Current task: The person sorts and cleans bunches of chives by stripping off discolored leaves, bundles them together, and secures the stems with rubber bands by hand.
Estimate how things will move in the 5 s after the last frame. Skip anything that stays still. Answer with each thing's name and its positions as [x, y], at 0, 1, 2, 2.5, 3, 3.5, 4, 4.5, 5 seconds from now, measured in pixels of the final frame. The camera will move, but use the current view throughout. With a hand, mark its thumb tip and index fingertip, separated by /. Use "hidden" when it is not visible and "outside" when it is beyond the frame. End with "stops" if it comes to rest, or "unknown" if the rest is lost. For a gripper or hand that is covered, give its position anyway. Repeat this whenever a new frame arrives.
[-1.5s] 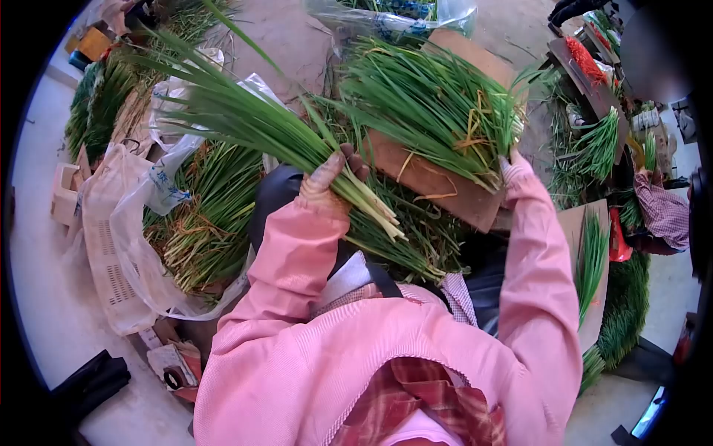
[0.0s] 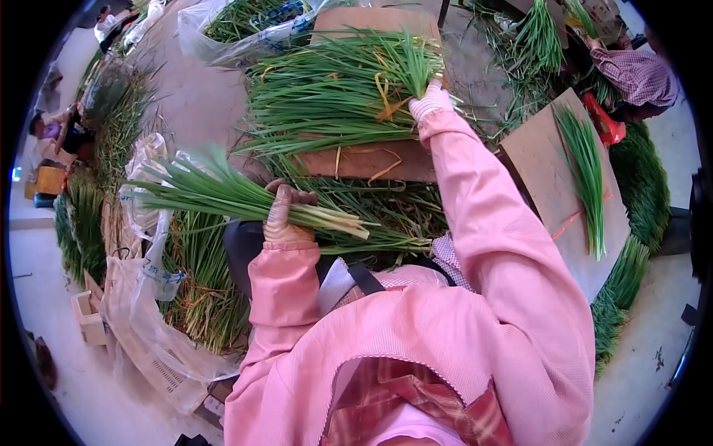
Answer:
bunch of cleaned green chives: [245, 198] [187, 236] [267, 202] [324, 163] [270, 168] [256, 167] [213, 178] [252, 154] [254, 152]
pile of unsorted chives with yellowed leaves: [351, 95] [347, 96] [361, 109] stops
chive stalk: hidden hidden [364, 143] [379, 150] [341, 183] [338, 190] [286, 163] [329, 188] [329, 178]
left hand: [283, 189]/[278, 186] [205, 208]/[201, 192] [321, 199]/[321, 190] [373, 180]/[371, 187] [319, 168]/[314, 177] [307, 173]/[310, 168] [233, 157]/[243, 162] [295, 153]/[296, 160] [293, 151]/[296, 153]
right hand: [407, 99]/[434, 79] [425, 128]/[428, 118] [426, 162]/[429, 146] [417, 180]/[409, 160] [380, 183]/[379, 176] [369, 220]/[354, 183] [384, 231]/[384, 230] [363, 215]/[363, 210] [387, 215]/[378, 206]

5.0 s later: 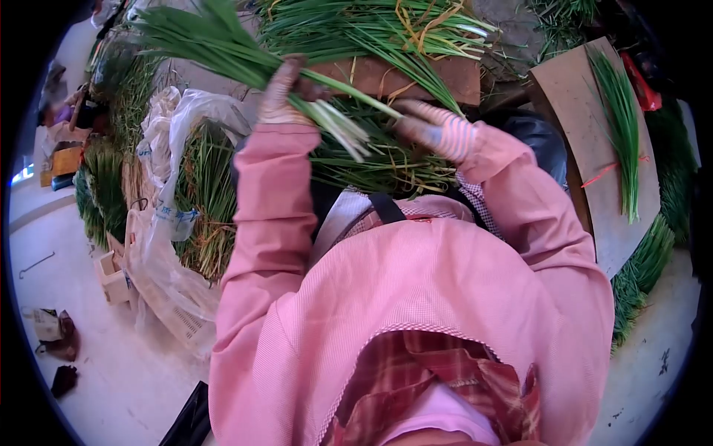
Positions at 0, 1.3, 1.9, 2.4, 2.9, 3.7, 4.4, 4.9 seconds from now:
bunch of cleaned green chives: [251, 65] [283, 88] [257, 91] [186, 151] [192, 151] [235, 110] [229, 127] [290, 105]
pile of unsorted chives with yellowed leaves: [373, 28] [373, 28] [365, 8] [353, 16] [347, 26] stops
chive stalk: hidden hidden hidden hidden [401, 15] [391, 62] outside [396, 43]
left hand: [292, 58]/[298, 63] [319, 84]/[315, 76] [322, 93]/[309, 81] [250, 123]/[238, 113] [249, 124]/[241, 115] [298, 107]/[301, 94] [282, 115]/[278, 101] [344, 107]/[344, 103]
right hand: [400, 123]/[392, 118] [431, 79]/[431, 66] [445, 57]/[457, 23] [453, 40]/[452, 40] [443, 65]/[439, 42] [437, 80]/[435, 65] unknown

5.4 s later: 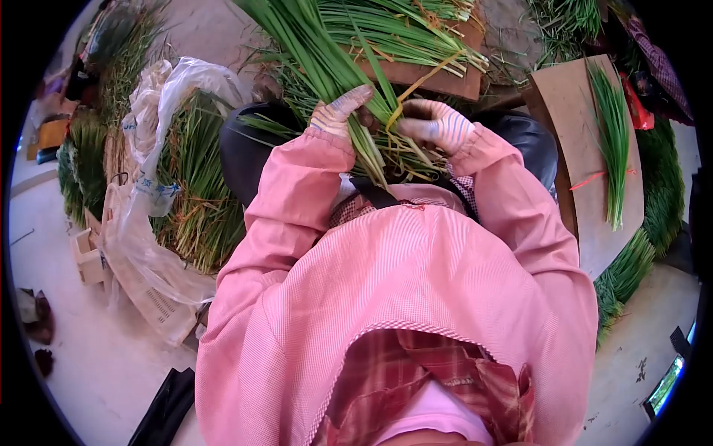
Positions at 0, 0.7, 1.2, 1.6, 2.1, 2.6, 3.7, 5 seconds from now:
bunch of cleaned green chives: [329, 76] [211, 70] [314, 75] [319, 88] [325, 95] [347, 103] [293, 64] [345, 63]
chive stalk: [373, 98] [295, 67] [364, 73] [362, 84] [369, 99] hidden hidden hidden
left hand: [367, 91]/[364, 95] [269, 58]/[266, 60] [340, 61]/[342, 71] [356, 89]/[359, 89] [356, 92]/[355, 92] [366, 108]/[387, 109] [342, 72]/[340, 69] [391, 81]/[387, 91]
right hand: [398, 130]/[391, 117] [421, 156]/[419, 142] [392, 110]/[390, 101] [376, 138]/[371, 133] [378, 144]/[374, 133] [392, 171]/[380, 162] [470, 61]/[473, 54] [420, 136]/[421, 114]

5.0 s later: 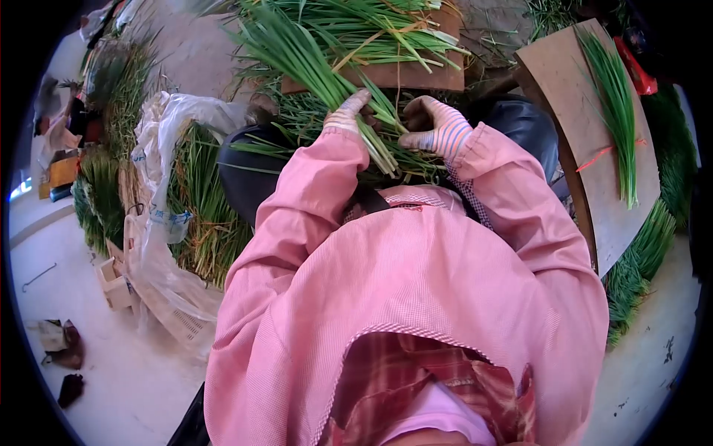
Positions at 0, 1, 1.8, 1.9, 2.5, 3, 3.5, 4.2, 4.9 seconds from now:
bunch of cleaned green chives: [317, 78] [285, 86] [285, 79] [261, 82] [266, 96] [327, 74] [281, 89] [303, 77] [252, 84]
chive stalk: hidden [353, 69] [347, 62] [353, 48] [364, 74] [373, 88] [348, 109] [354, 117] [329, 80]
left hand: [365, 88]/[365, 98] [330, 84]/[329, 93] [333, 95]/[327, 101] [311, 94]/[309, 95] [313, 106]/[311, 104] [368, 93]/[368, 98] [325, 93]/[326, 99] [339, 94]/[338, 93] [293, 70]/[296, 77]
right hand: [403, 139]/[404, 116] [408, 114]/[413, 79] [385, 104]/[396, 94] [397, 78]/[398, 84] [405, 121]/[399, 118] [391, 138]/[377, 119] [387, 84]/[382, 86] [366, 120]/[351, 104] [411, 119]/[393, 104]

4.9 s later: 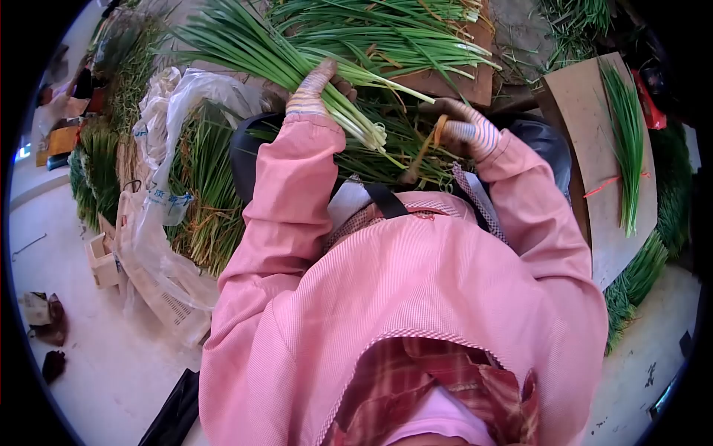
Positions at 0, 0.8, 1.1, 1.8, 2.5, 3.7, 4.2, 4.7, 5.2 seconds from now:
bunch of cleaned green chives: [284, 67] [275, 67] [271, 70] [274, 71] [336, 97] [257, 73] [298, 84] [354, 78] [272, 72]
chive stalk: [362, 76] [359, 66] [353, 69] [350, 65] hidden hidden hidden hidden hidden
chive stalk: hidden hidden hidden hidden hidden outside [449, 10] [404, 108] [359, 108]
left hand: [330, 60]/[331, 67] [325, 54]/[327, 62] [317, 56]/[320, 64] [311, 53]/[313, 61] [374, 106]/[371, 107] [334, 69]/[320, 62] [363, 90]/[359, 82] [397, 93]/[391, 102] [324, 85]/[324, 77]
right hand: [443, 128]/[425, 110] [423, 136]/[425, 118] [407, 148]/[417, 147] [429, 187]/[433, 180] [391, 161]/[389, 159] [529, 13]/[529, 4] [507, 68]/[503, 62] [440, 156]/[439, 143] [407, 156]/[405, 152]

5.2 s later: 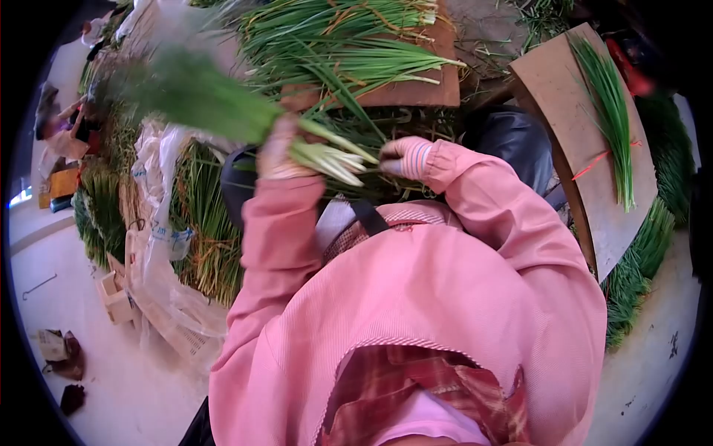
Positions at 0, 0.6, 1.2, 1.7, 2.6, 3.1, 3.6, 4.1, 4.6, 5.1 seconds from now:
bunch of cleaned green chives: [239, 114] [226, 125] [233, 110] [308, 115] [278, 104] [325, 113] [151, 148] [319, 76] [152, 151] [207, 130]
pile of unsorted chives with yellowed leaves: [345, 45] [345, 45] [345, 45] [345, 45] [345, 45] [345, 45] [345, 45] [345, 45] [345, 45] [310, 40]
chive stalk: hidden [393, 29] outside [351, 120] [333, 125] hidden hidden hidden hidden hidden
left hand: [287, 118]/[287, 110] [271, 141]/[262, 118] [291, 114]/[291, 103] [348, 124]/[348, 117] [321, 107]/[314, 98] [359, 130]/[360, 127] [184, 107]/[190, 112] [361, 84]/[363, 83] [190, 124]/[181, 123] [244, 110]/[238, 111]
right hand: [384, 170]/[382, 166] [464, 25]/[466, 16] outside [400, 174]/[398, 158] [380, 146]/[382, 118] [367, 156]/[367, 147] [406, 128]/[409, 119] [414, 91]/[414, 72] [414, 74]/[413, 51] [407, 59]/[392, 26]

